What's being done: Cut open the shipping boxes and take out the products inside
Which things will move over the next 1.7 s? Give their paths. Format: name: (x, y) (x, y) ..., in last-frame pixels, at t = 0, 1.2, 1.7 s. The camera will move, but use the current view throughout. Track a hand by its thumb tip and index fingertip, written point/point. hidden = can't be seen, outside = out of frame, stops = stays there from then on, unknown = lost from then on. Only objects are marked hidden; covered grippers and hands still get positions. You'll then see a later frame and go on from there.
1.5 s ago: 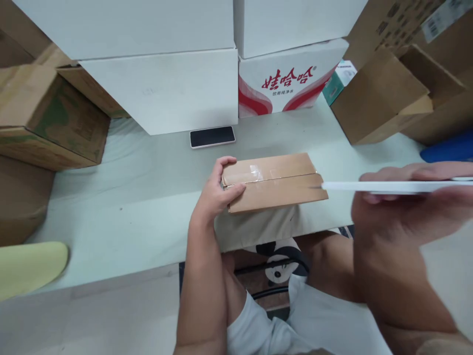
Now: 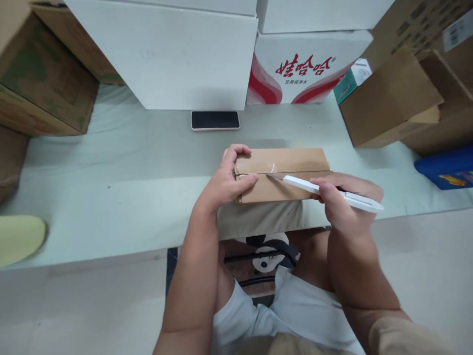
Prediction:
white utility knife: (327, 192) (331, 158) hidden
left hand: (255, 177)/(249, 156) (240, 156)/(224, 151) (245, 159)/(246, 163)
right hand: (316, 184)/(308, 188) (316, 175)/(316, 166) (344, 166)/(319, 168)

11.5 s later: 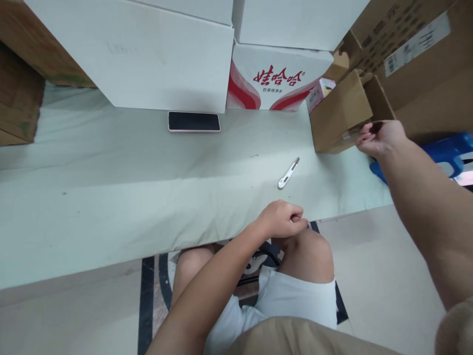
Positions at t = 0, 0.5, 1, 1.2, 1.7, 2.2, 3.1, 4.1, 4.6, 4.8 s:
white utility knife: (288, 174) (288, 174) (288, 174) (288, 174) (288, 174) (288, 174) (300, 170) hidden hidden hidden
brown and green coconut-print cardboard box: (18, 99) (18, 99) (18, 99) (18, 99) outside outside (246, 172) (288, 187) (282, 188) (283, 189)
left hand: (303, 224)/(289, 224) (292, 225)/(280, 230) (216, 201)/(203, 214) (191, 197)/(172, 210) (172, 200)/(163, 212) (9, 204)/(50, 221) (200, 187)/(195, 156) (246, 203)/(225, 156) (241, 192)/(223, 163) (242, 190)/(225, 163)
right hand: (371, 126)/(375, 121) (291, 185)/(294, 183) (135, 155)/(127, 145) outside outside (53, 153)/(31, 120) (294, 174)/(297, 171) unknown

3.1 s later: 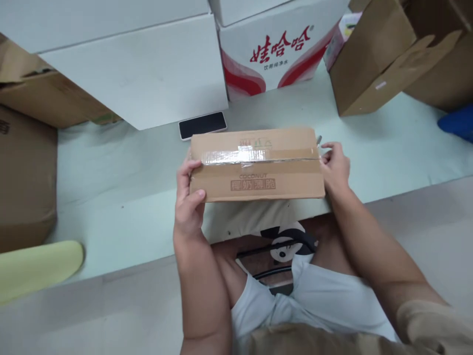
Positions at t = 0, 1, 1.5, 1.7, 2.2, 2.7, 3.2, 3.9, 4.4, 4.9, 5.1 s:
white utility knife: (324, 150) hidden hidden hidden (357, 226) (361, 221) (366, 215) (381, 210) (375, 216) (371, 213) (369, 213)
brown and green coconut-print cardboard box: (256, 166) (290, 178) stops
left hand: (204, 195)/(198, 164) (250, 204)/(225, 158) (245, 193)/(225, 166) (245, 191)/(226, 165) (248, 198)/(229, 168) stops

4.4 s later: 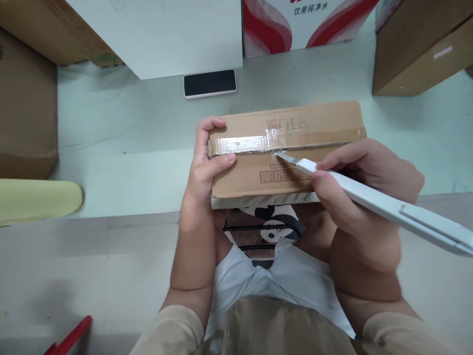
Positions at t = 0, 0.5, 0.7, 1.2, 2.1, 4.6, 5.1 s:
brown and green coconut-print cardboard box: (287, 151) (286, 151) (286, 151) (287, 151) (287, 152) (284, 163) (284, 160)
left hand: (235, 161)/(221, 126) (236, 160)/(221, 127) (236, 160)/(221, 127) (235, 159)/(222, 129) (233, 162)/(221, 127) (214, 147)/(215, 139) unknown
right hand: (306, 173)/(316, 176) (299, 173)/(311, 175) (291, 174)/(306, 172) (307, 169)/(316, 174) (300, 177)/(312, 179) (310, 172)/(318, 173) (316, 179)/(323, 178)

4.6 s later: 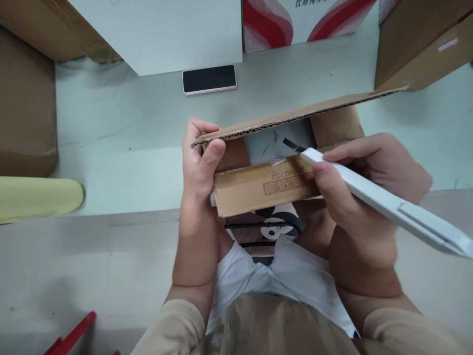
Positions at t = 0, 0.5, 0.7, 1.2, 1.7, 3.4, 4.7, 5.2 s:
white utility knife: (378, 197) (380, 201) (379, 177) (379, 151) (363, 131) hidden outside outside
brown and green coconut-print cardboard box: (285, 158) (285, 155) (285, 154) (279, 149) (277, 144) (307, 141) (344, 163) (343, 150)
white product box: (278, 144) (278, 144) (278, 144) (277, 137) (276, 136) (314, 152) hidden (317, 144)

